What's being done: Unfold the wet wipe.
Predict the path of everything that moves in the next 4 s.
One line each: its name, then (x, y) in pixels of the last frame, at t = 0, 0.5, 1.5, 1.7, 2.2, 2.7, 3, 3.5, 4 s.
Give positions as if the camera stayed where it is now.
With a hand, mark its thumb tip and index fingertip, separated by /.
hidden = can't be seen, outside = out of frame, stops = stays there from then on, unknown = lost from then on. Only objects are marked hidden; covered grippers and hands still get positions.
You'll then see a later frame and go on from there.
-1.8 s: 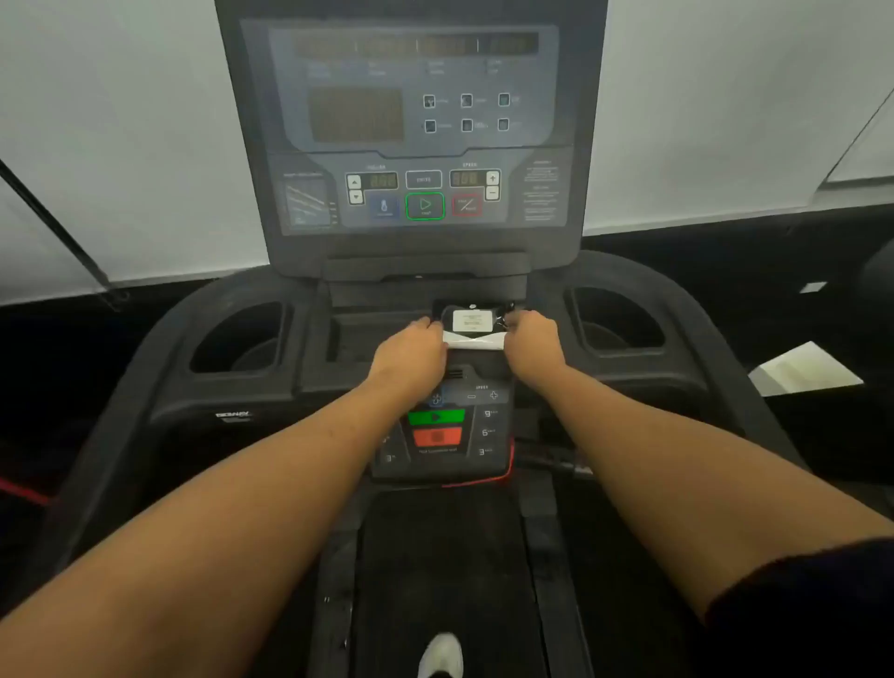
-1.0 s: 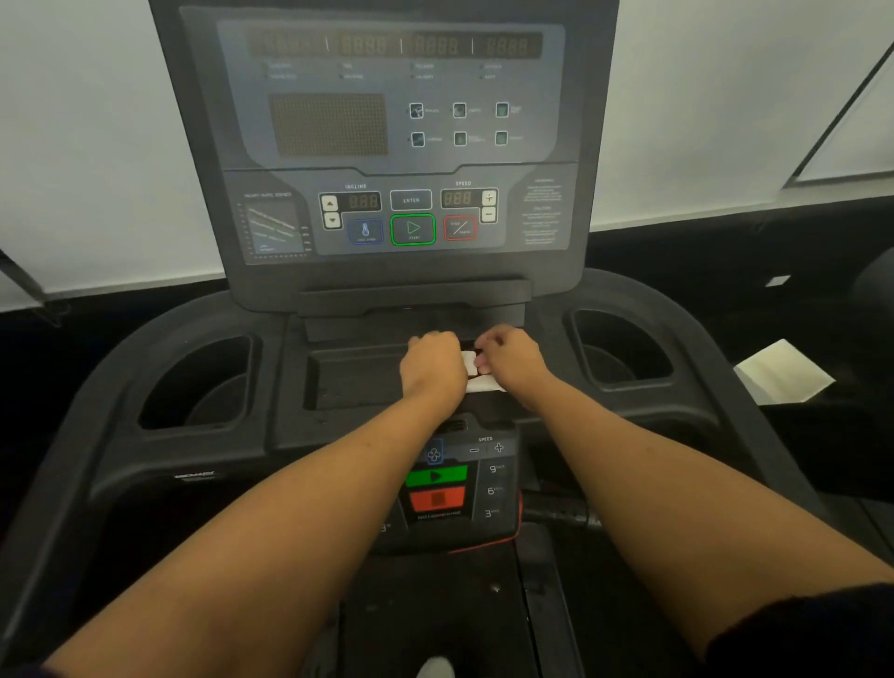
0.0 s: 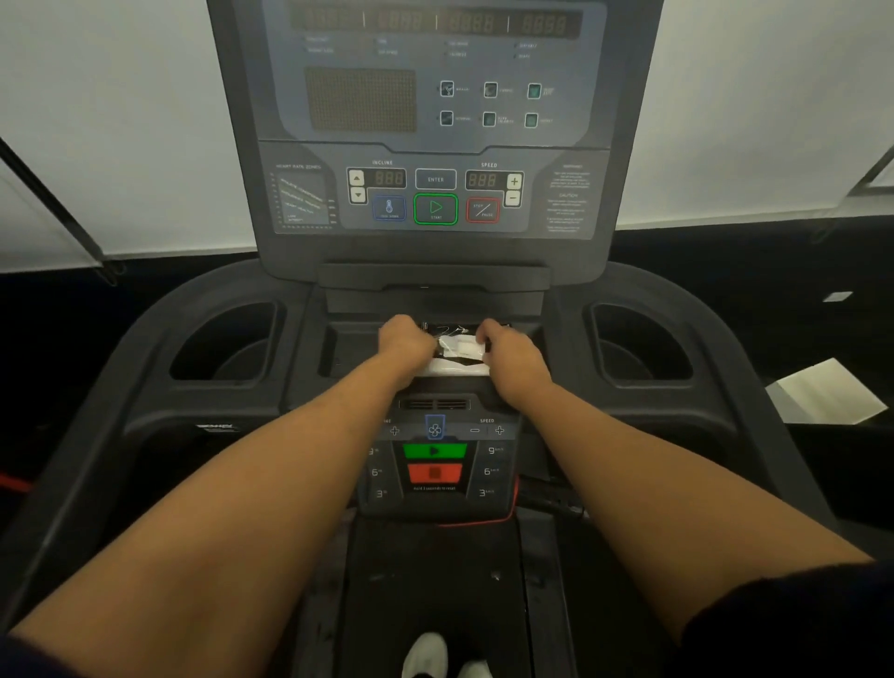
white wet wipe: hidden hidden hidden hidden (468, 339) (481, 307) (470, 286) (468, 305) (440, 338)
black and white wet wipe packet: (458, 351) (446, 352) (444, 351) (452, 353) (472, 356) (472, 352) (474, 353) (475, 365) (475, 365)
left hand: (428, 345)/(422, 345) (425, 343)/(414, 343) (422, 341)/(419, 345) (443, 342)/(447, 309) (466, 359)/(452, 327) (465, 362)/(448, 328) (477, 367)/(433, 294) (459, 305)/(444, 268) (426, 311)/(439, 329)
right hand: (494, 355)/(482, 341) (477, 346)/(473, 346) (462, 346)/(463, 332) (457, 343)/(458, 322) (463, 325)/(470, 327) (474, 269)/(477, 281) (479, 229)/(477, 245) (473, 245)/(474, 254) (459, 297)/(459, 283)

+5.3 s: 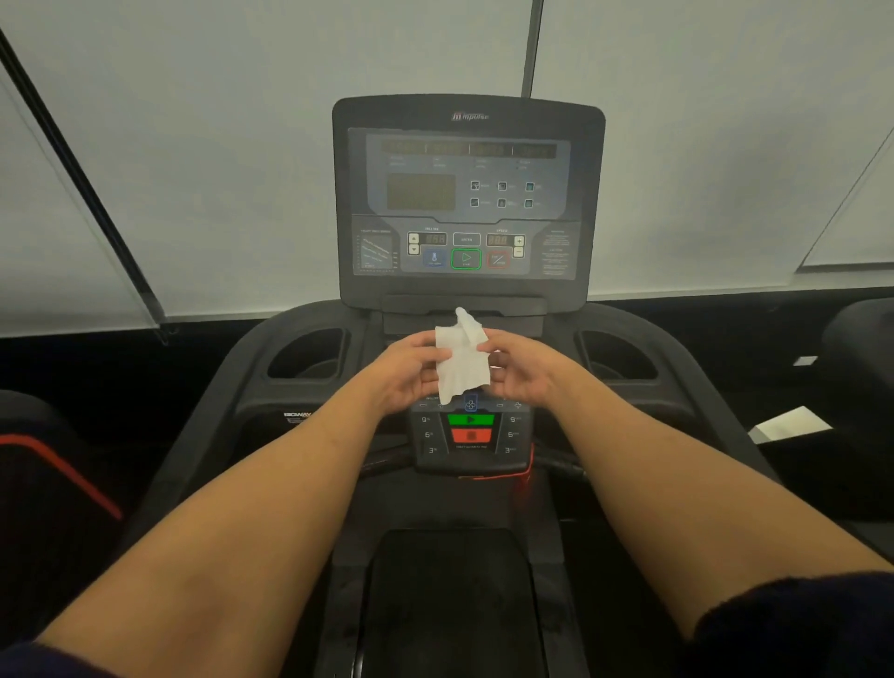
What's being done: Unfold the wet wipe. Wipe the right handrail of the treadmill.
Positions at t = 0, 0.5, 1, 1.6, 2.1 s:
white wet wipe: (462, 358) (473, 375) (499, 379) (685, 516) outside
left hand: (450, 356)/(455, 341) (442, 352)/(452, 349) (493, 364)/(492, 359) (673, 487)/(671, 481) outside
right hand: (476, 355)/(468, 337) (500, 355)/(488, 355) (524, 343)/(520, 334) (693, 490)/(693, 504) outside

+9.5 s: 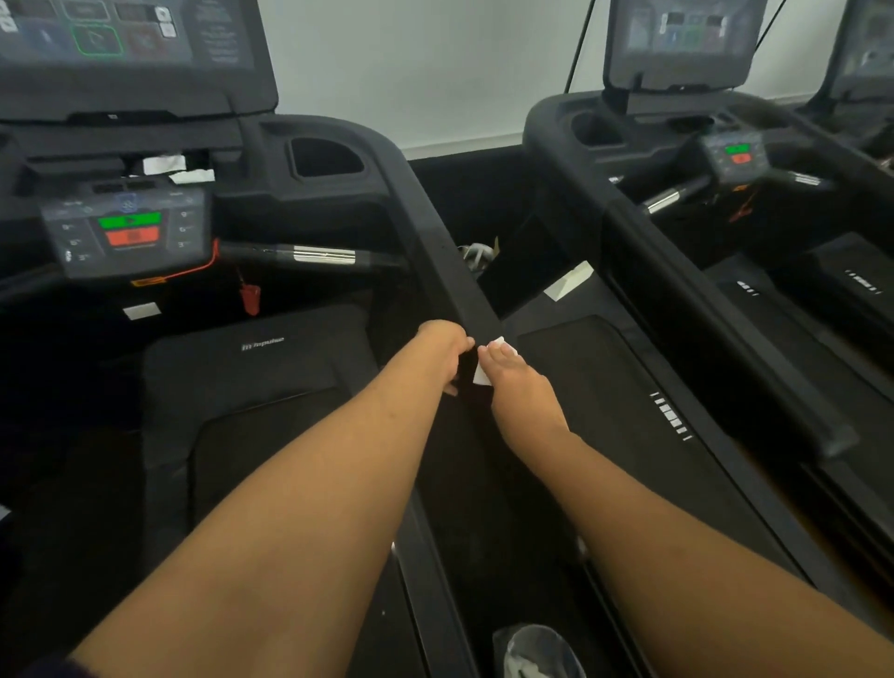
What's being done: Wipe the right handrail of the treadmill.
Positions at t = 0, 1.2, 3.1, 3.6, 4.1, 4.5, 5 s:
white wet wipe: (489, 362) (472, 331) (452, 295) (455, 285) (449, 287) (443, 288) (438, 279)
left hand: (476, 347)/(456, 352) (466, 330)/(443, 337) unknown
right hand: (503, 385)/(487, 333) (491, 337)/(480, 331) (462, 322)/(459, 287) (466, 298)/(460, 289) (463, 293)/(456, 294) (453, 304)/(451, 291) (441, 297)/(444, 280)

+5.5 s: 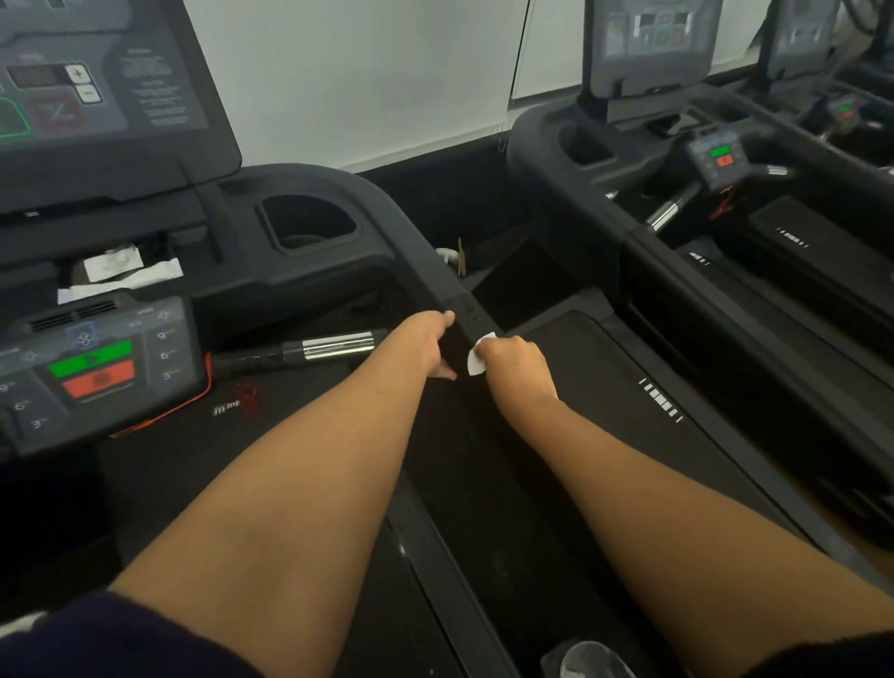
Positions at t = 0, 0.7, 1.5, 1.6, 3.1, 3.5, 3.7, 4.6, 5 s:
white wet wipe: (479, 355) (469, 331) (448, 308) (445, 303) (457, 330) (460, 328) (460, 329) (545, 413) (599, 480)
left hand: (467, 325)/(441, 344) (393, 329)/(383, 341) (400, 324)/(392, 337) (397, 323)/(391, 336) unknown
right hand: (496, 374)/(485, 354) (488, 351)/(476, 331) (468, 322)/(461, 313) (465, 320)/(456, 309) (475, 347)/(464, 334) (480, 342)/(463, 325) (478, 329)/(460, 322) (578, 440)/(549, 420) (644, 507)/(605, 494)

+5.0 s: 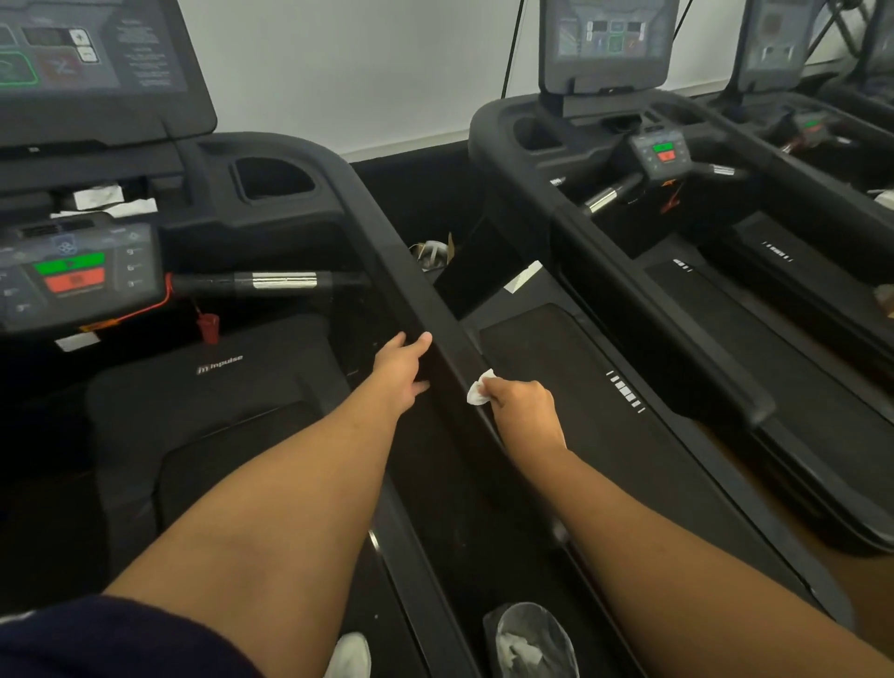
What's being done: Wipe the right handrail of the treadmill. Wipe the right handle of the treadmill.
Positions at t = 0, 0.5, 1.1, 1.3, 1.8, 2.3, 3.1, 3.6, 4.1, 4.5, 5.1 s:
white wet wipe: (479, 389) (523, 457) (493, 455) (458, 408) (389, 302) (367, 270) (340, 286) (337, 297) (331, 281) stops
left hand: (431, 340)/(404, 337) (448, 383)/(434, 376) (424, 376)/(434, 389) (355, 362)/(373, 377) (291, 309)/(311, 318) (309, 278)/(320, 296) (289, 285)/(295, 274) (293, 290)/(296, 280) (293, 289)/(298, 273) (293, 291)/(298, 279) (207, 299)/(194, 256)
right hand: (513, 412)/(483, 400) (550, 484)/(526, 472) (509, 470)/(482, 452) (471, 422)/(450, 412) (397, 319)/(386, 315) (377, 279)/(367, 274) (351, 297)/(336, 266) (341, 300)/(328, 280) (338, 296)/(325, 258) (347, 286)/(337, 268) (337, 290)/(328, 255)

